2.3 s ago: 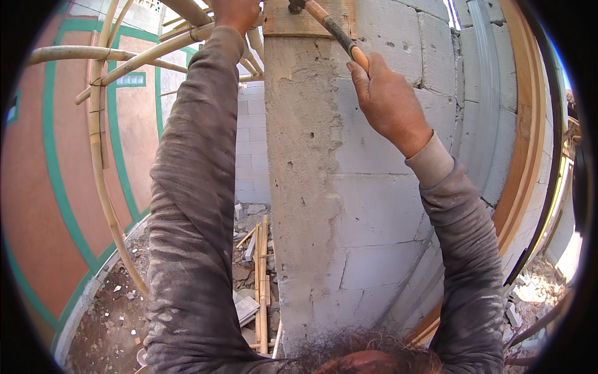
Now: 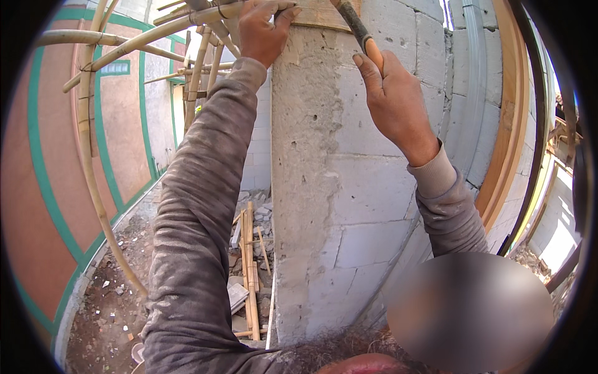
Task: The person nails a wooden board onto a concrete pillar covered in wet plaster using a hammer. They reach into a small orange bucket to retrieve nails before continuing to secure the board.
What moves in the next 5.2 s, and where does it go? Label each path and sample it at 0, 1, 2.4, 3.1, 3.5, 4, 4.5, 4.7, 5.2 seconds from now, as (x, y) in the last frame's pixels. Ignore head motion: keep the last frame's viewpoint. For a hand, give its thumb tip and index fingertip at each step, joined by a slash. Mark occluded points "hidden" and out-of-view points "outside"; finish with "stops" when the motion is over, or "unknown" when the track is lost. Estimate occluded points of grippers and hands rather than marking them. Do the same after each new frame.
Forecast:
claw hammer with wooden handle: (355, 25) (350, 37) (379, 21) (378, 30) (437, 46) (371, 22) (343, 31) (341, 37) (371, 26)
left hand: (297, 8)/(291, 4) outside outside outside outside outside outside outside outside
right hand: (361, 60)/(375, 71) (359, 75)/(372, 84) (371, 56)/(382, 70) (357, 67)/(365, 80) (363, 63)/(365, 79) (354, 61)/(363, 76) (350, 63)/(360, 78) (347, 62)/(359, 77) (353, 59)/(366, 76)

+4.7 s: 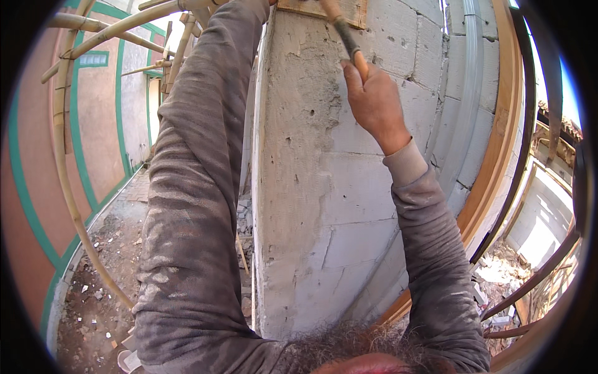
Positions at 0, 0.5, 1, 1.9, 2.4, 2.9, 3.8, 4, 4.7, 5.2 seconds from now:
claw hammer with wooden handle: (344, 33) (377, 25) (363, 26) (338, 266) (329, 364) outside hidden hidden hidden hidden
left hand: outside outside outside (247, 320)/(235, 316) outside unknown
right hand: (349, 59)/(356, 76) (356, 56)/(365, 75) (358, 54)/(369, 70) (319, 292)/(328, 299) (338, 371)/(345, 367) outside outside outside unknown

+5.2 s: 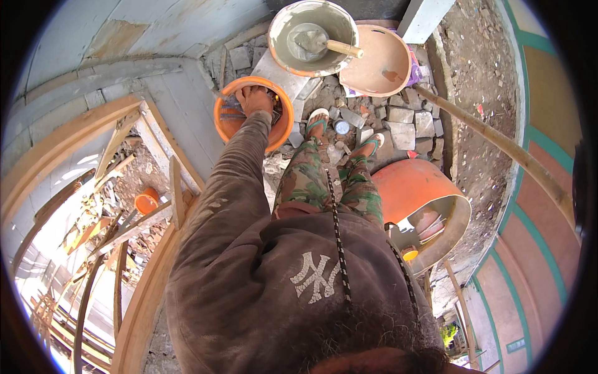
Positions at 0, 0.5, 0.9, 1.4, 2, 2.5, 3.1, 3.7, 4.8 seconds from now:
claw hammer with wooden handle: hidden (404, 210) (395, 204) (394, 207) (391, 209) stops
left hand: (267, 92)/(263, 85) (267, 97)/(263, 92) (260, 117)/(260, 115) (277, 119)/(269, 118) (275, 119)/(274, 116) (272, 120)/(271, 117) (271, 118)/(269, 117) (257, 113)/(258, 109) (271, 121)/(271, 119)
right hand: (382, 245)/(384, 244) (398, 223)/(394, 226) (390, 220)/(389, 223) (390, 219)/(387, 223) (386, 223)/(385, 227) (386, 219)/(383, 225) stops

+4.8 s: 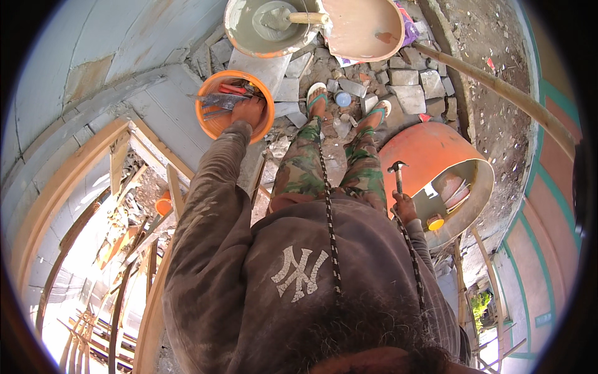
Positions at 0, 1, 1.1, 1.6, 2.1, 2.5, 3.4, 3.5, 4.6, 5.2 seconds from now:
claw hammer with wooden handle: (399, 180) (404, 194) (404, 194) (437, 182) (523, 142) (520, 66) hidden hidden (527, 154) (507, 239)
long grey cement-coated board: hidden hidden (462, 225) (462, 225) (462, 225) (462, 225) (462, 225) (462, 225) (464, 222) (471, 279)
left hand: (260, 107)/(261, 105) (251, 84)/(246, 82) (261, 80)/(256, 79) (453, 88)/(449, 91) (529, 121)/(524, 121) (530, 52)/(527, 52) (523, 33)/(516, 28) (523, 52)/(518, 47) (525, 153)/(526, 149) (502, 246)/(501, 243)
right hand: (395, 190)/(395, 199) (393, 201)/(390, 204) (394, 199)/(390, 203) (432, 184)/(426, 186) (525, 154)/(522, 151) (523, 126)/(518, 124) (506, 163)/(501, 161) (511, 168)/(507, 165) (470, 191)/(466, 186) (496, 296)/(493, 299)

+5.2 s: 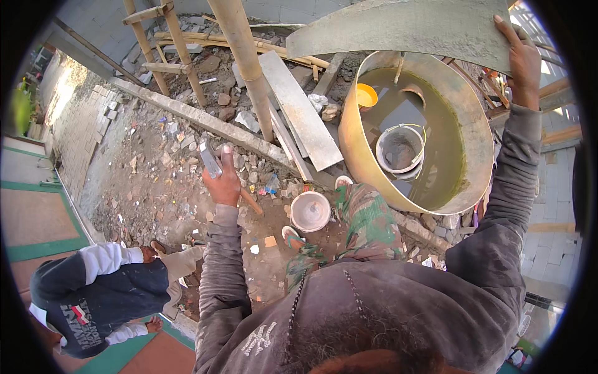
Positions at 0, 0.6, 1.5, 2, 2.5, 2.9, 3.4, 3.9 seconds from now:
claw hammer with wooden handle: (229, 182) (233, 87) (234, 112) (255, 99) (277, 119) (288, 110) (305, 105) (302, 145)
long grey cement-coated board: (402, 26) outside outside outside outside outside outside outside
left hand: (230, 150)/(227, 154) (214, 64)/(221, 41) (213, 101)/(219, 71) (229, 79)/(213, 94) (246, 106)/(227, 120) (246, 98)/(232, 114) (241, 101)/(238, 110) (248, 143)/(254, 152)

